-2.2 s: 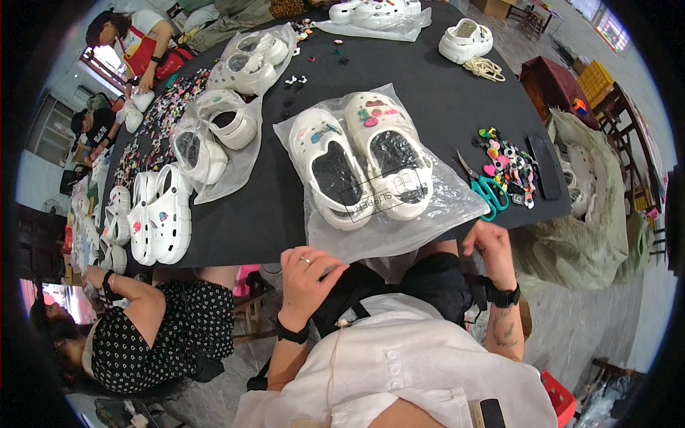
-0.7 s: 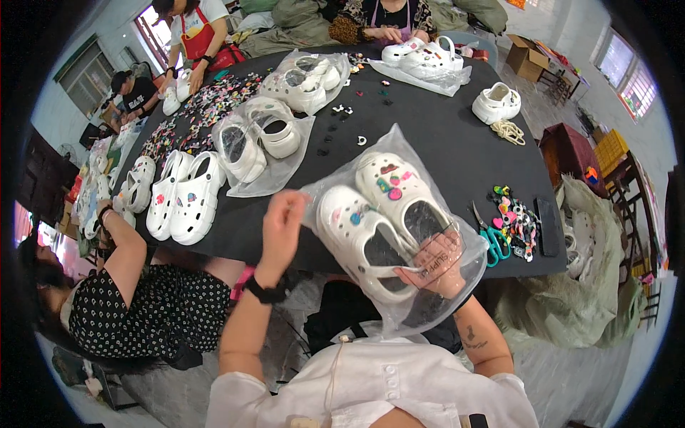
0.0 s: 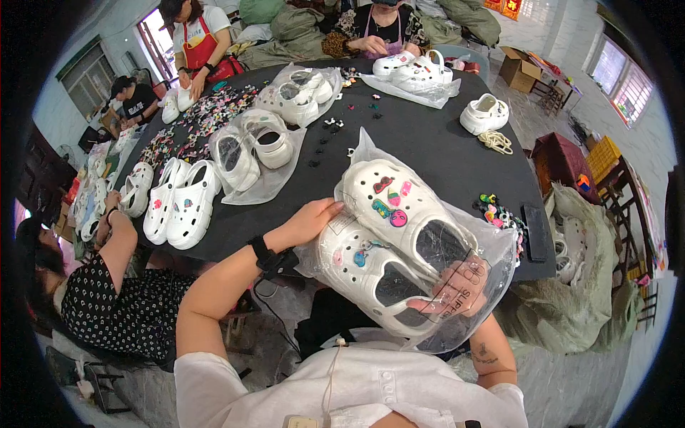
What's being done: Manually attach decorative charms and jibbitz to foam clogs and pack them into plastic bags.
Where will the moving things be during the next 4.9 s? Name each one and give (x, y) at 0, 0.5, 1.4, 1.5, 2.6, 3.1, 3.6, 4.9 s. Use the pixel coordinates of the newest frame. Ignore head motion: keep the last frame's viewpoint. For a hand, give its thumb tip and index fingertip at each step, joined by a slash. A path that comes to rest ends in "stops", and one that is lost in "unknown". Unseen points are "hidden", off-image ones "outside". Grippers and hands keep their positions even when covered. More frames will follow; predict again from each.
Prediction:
white clog with pink smiley and sunglasses charms: (409, 219) (405, 216) (465, 204) (470, 203) (362, 234) (363, 225) stops
white clog with soccer ball and blue charms: (372, 278) (361, 266) (438, 274) (442, 272) (400, 183) (417, 208) (418, 210) (428, 240)
clear plastic bag: (402, 246) (362, 212) (285, 190) (289, 190) (299, 203) stops
green and blue charm: (381, 209) (387, 208) hidden hidden (390, 264) (377, 239) (374, 243) hidden
small gray charm: (365, 245) (370, 239) hidden hidden hidden (408, 202) (407, 205) hidden
left hand: (343, 205)/(346, 212) (302, 149)/(298, 152) (275, 216)/(256, 177) (290, 229)/(274, 186) (302, 265)/(304, 220) (366, 283)/(342, 233) (363, 286)/(338, 239) (429, 258)/(404, 241)
right hand: (416, 299)/(432, 279) (404, 296)/(436, 292) (495, 284)/(515, 281) (504, 278)/(518, 278) (435, 169)/(402, 169) (408, 253)/(441, 202) (417, 266)/(450, 224) (407, 302)/(453, 248)

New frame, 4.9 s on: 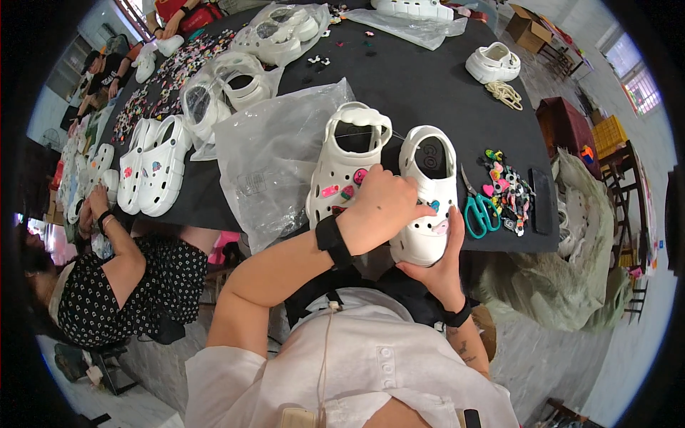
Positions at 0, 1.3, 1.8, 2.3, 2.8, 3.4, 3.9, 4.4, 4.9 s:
green and blue charm: hidden (363, 197) (363, 197) (363, 197) (364, 195) (363, 192) (358, 190) (344, 176) hidden
left hand: (427, 221)/(399, 199) (395, 285)/(386, 290) (390, 278)/(388, 274) (360, 220)/(335, 209) (376, 214)/(342, 205) (359, 203)/(347, 203) (351, 192)/(339, 200) (333, 169)/(322, 196) (378, 277)/(367, 282)
right hand: (400, 266)/(454, 210) (407, 295)/(411, 264) (437, 270)/(445, 251) (507, 197)/(522, 182) (410, 234)/(417, 213) (412, 235)/(415, 220) (412, 236)/(413, 225) (391, 253)/(371, 225) (381, 288)/(378, 259)

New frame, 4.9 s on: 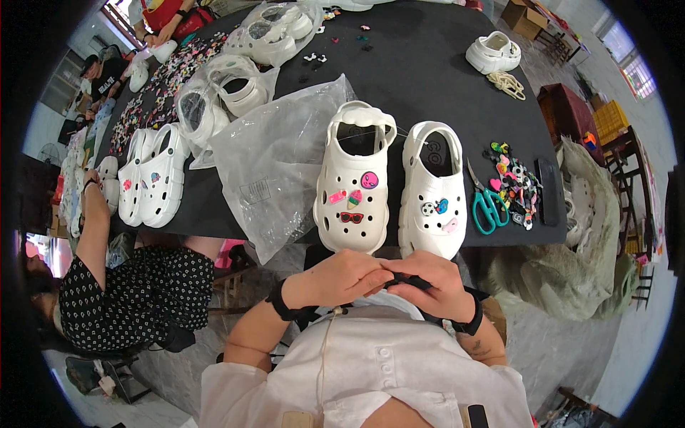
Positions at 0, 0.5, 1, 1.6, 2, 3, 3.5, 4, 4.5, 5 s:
clear plastic bag: (274, 164) (274, 164) (274, 164) (274, 164) (274, 164) (188, 120) (340, 236) (419, 231) (409, 290) (415, 289)
left hand: (387, 280)/(375, 286) (339, 263)/(334, 265) (315, 243)/(311, 247) (340, 243)/(331, 243) (310, 207)/(301, 197) (144, 214)/(144, 204) (362, 306)/(376, 289) (343, 312)/(341, 229) (389, 297)/(399, 271) (399, 293)/(412, 247)
right hand: (391, 291)/(386, 262) (506, 207)/(510, 193) (475, 215)/(484, 192) (395, 257)/(392, 244) (392, 255)/(390, 246) (363, 270)/(342, 226) (369, 310)/(382, 232) (421, 264)/(432, 237) (403, 312)/(389, 281) (401, 337)/(414, 227)

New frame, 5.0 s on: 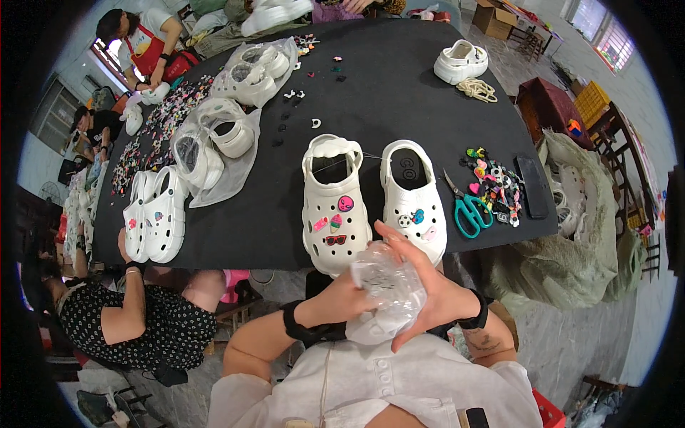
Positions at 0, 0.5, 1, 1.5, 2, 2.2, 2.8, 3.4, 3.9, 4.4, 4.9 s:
clear plastic bag: (385, 293) (431, 271) (484, 240) (434, 146) (398, 169) (399, 175) (403, 174) (406, 186) (402, 180) hidden hidden
left hand: (388, 305)/(395, 260) (424, 269)/(422, 203) (418, 230)/(407, 150) (425, 274)/(424, 199) (425, 271)/(424, 204) (426, 271)/(425, 204) (427, 273)/(423, 205) (433, 279)/(411, 201) stops
right hand: (393, 345)/(386, 239) (415, 290)/(425, 257) (481, 228)/(493, 218) (433, 132)/(446, 113) (395, 179)/(401, 156) (395, 169)/(400, 169) (417, 206)/(413, 160) (407, 210)/(419, 193) (409, 232)/(412, 176) (408, 233)/(415, 196) (411, 234)/(411, 192)

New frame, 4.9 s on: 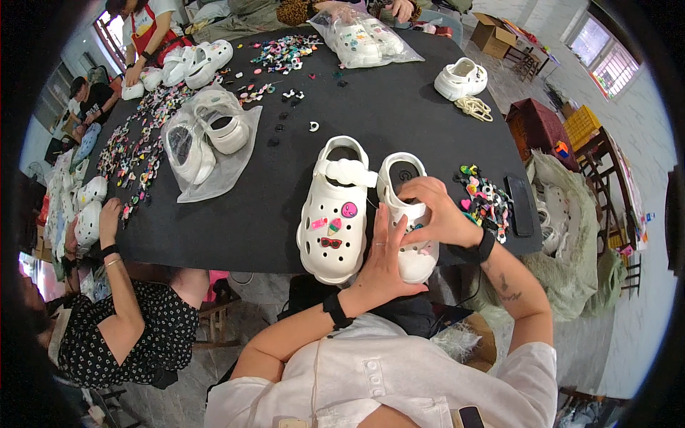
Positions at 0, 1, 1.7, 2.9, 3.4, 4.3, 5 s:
white clog with pink smiley and sunglasses charms: (335, 211) (336, 203) (337, 216) (116, 227) (127, 230) (125, 218) (125, 218)
white clog with soccer ball and blue charms: (408, 218) (393, 190) (394, 192) (147, 200) (153, 200) stops
white clog with lime green and cherry charms: (188, 149) (188, 149) (188, 149) (188, 149) (188, 149) (188, 141) (268, 117)
white clog with teal and cherry charms: (223, 121) (223, 121) (223, 121) (223, 121) (223, 121) (226, 115) (319, 158)
clear plastic bag: (211, 144) (211, 144) (211, 144) (211, 144) (211, 144) (216, 137) (291, 153)
left hand: (424, 288)/(408, 218) (343, 253)/(298, 201) (396, 202)/(383, 172) (136, 229)/(129, 209) (138, 211)/(137, 188) (223, 115)/(202, 125) (268, 181)/(260, 158)
right hand: (405, 245)/(407, 204) (382, 255)/(427, 201) (385, 254)/(429, 202) (382, 253)/(392, 225) (382, 248)/(392, 222) (383, 243)/(392, 220) (394, 238)/(405, 215)

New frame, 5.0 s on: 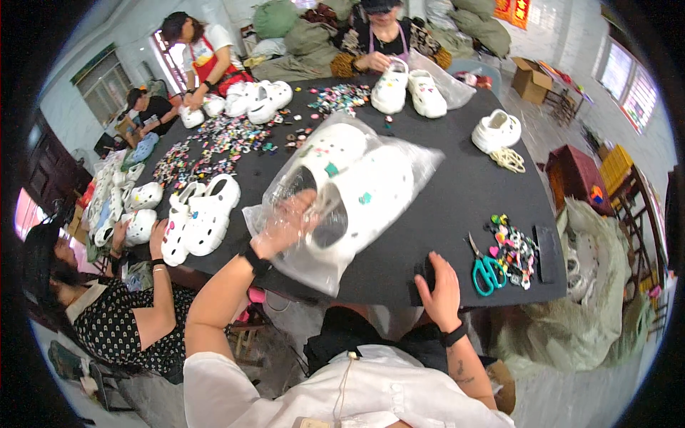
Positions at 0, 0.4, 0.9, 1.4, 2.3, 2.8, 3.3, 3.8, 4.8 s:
white clog with lime green and cherry charms: (321, 160) (377, 237) (377, 238) (375, 237) (295, 240) (251, 243) (310, 242) (406, 252) (410, 246)
white clog with teal and cherry charms: (364, 201) (369, 290) (366, 289) (363, 293) (297, 300) (266, 295) (284, 305) (355, 277) (357, 248)
clear plastic bag: (340, 195) (360, 267) (355, 265) (356, 266) (351, 268) (418, 221) (400, 234) (429, 225) (429, 225)
left hand: (318, 216)/(312, 196) (334, 261)/(350, 247) (319, 260)/(329, 231) (324, 284)/(326, 235) (257, 283)/(257, 269) (230, 288)/(229, 274) (259, 271)/(267, 256) (368, 245)/(382, 243) (358, 288)/(347, 260)
right hand: (424, 277)/(436, 257) (465, 263)/(459, 246) (446, 268)/(449, 248) (443, 269)/(444, 250) (428, 246)/(433, 217) (510, 210)/(509, 200) (422, 274)/(430, 243) (433, 310)/(461, 258) (402, 306)/(442, 259)

